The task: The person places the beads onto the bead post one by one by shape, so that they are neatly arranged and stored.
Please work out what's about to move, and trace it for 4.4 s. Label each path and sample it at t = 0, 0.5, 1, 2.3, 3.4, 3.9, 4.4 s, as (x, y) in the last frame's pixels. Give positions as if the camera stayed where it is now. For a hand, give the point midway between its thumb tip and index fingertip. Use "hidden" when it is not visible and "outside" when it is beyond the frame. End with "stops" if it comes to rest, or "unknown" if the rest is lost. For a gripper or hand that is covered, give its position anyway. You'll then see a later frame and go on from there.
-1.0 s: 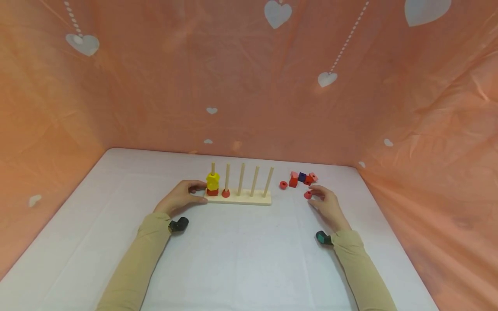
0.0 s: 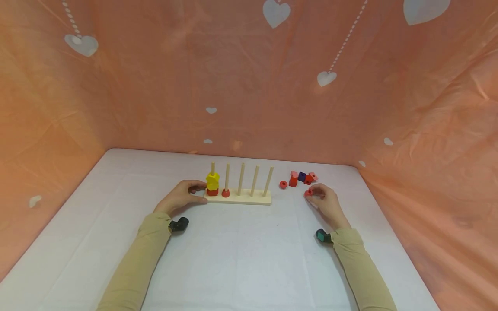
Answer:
red ring bead: (308, 194) (298, 171) (269, 155) (228, 162) (227, 171) (227, 182) (226, 189)
right hand: (305, 193) (295, 171) (266, 156) (223, 163) (225, 171) (224, 183) (224, 190)

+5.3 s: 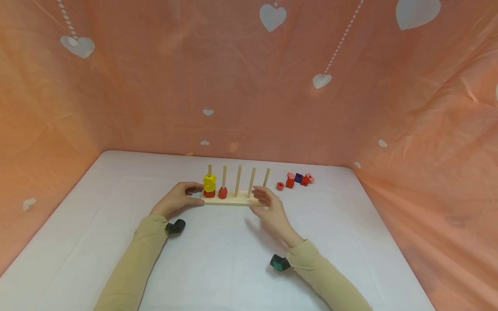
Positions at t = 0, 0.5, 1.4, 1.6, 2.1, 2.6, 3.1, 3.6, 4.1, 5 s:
red rounded bead: (279, 186) (279, 186) (280, 186) (280, 185) (281, 189) (285, 191) (287, 181) (280, 162) (254, 156) (228, 162)
right hand: (250, 197) (282, 189) (276, 184) (276, 185) (276, 189) (282, 193) (283, 182) (276, 163) (250, 156) (224, 163)

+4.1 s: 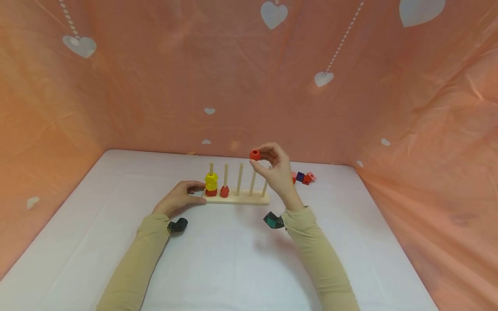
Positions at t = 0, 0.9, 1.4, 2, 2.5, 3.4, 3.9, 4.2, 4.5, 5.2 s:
red rounded bead: (254, 155) (229, 162) (226, 165) (226, 174) (225, 186) stops
right hand: (251, 155) (224, 162) (222, 165) (221, 174) (221, 186) (236, 194) (271, 193) (290, 182) (293, 181) (288, 180)

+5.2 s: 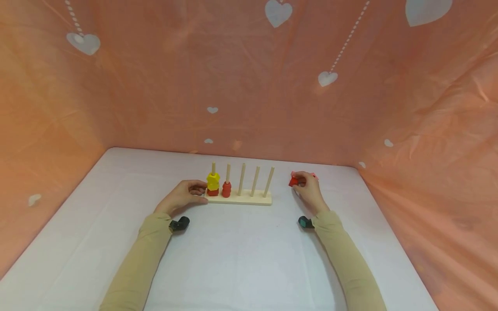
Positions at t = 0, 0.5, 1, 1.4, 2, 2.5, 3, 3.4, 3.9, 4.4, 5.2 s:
red cube bead: (293, 182) (293, 183) (296, 183) (294, 177) (282, 158) (251, 157) (244, 162) (243, 170) (241, 180) (239, 191) (239, 193)
right hand: (290, 180) (291, 183) (292, 183) (291, 178) (279, 158) (249, 157) (241, 162) (240, 170) (240, 180) (239, 190) (250, 191)

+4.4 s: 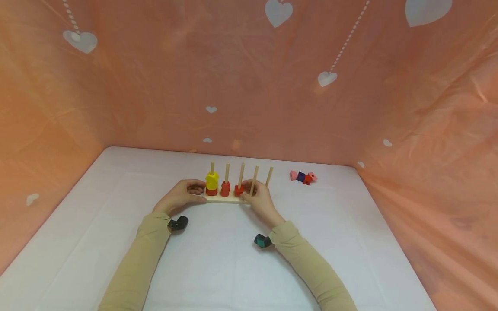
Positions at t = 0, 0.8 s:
right hand: (238, 190) (249, 191)

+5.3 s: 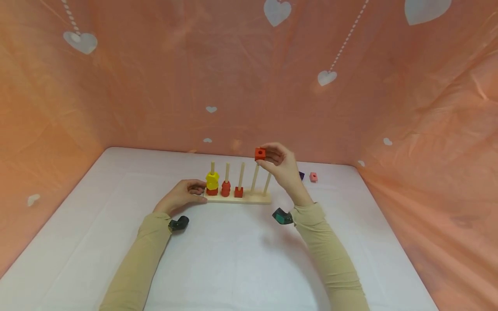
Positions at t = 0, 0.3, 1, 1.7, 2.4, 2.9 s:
red cube bead: (260, 154) (246, 157) (242, 162) (241, 173) (239, 186) (239, 186)
right hand: (256, 155) (242, 158) (238, 163) (238, 174) (239, 187) (252, 192)

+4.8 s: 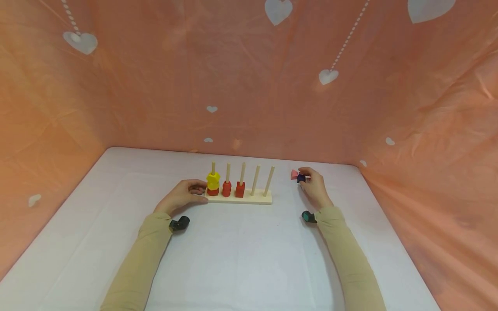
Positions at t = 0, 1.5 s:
dark blue cube bead: (301, 178) (291, 154)
right hand: (297, 176) (286, 153)

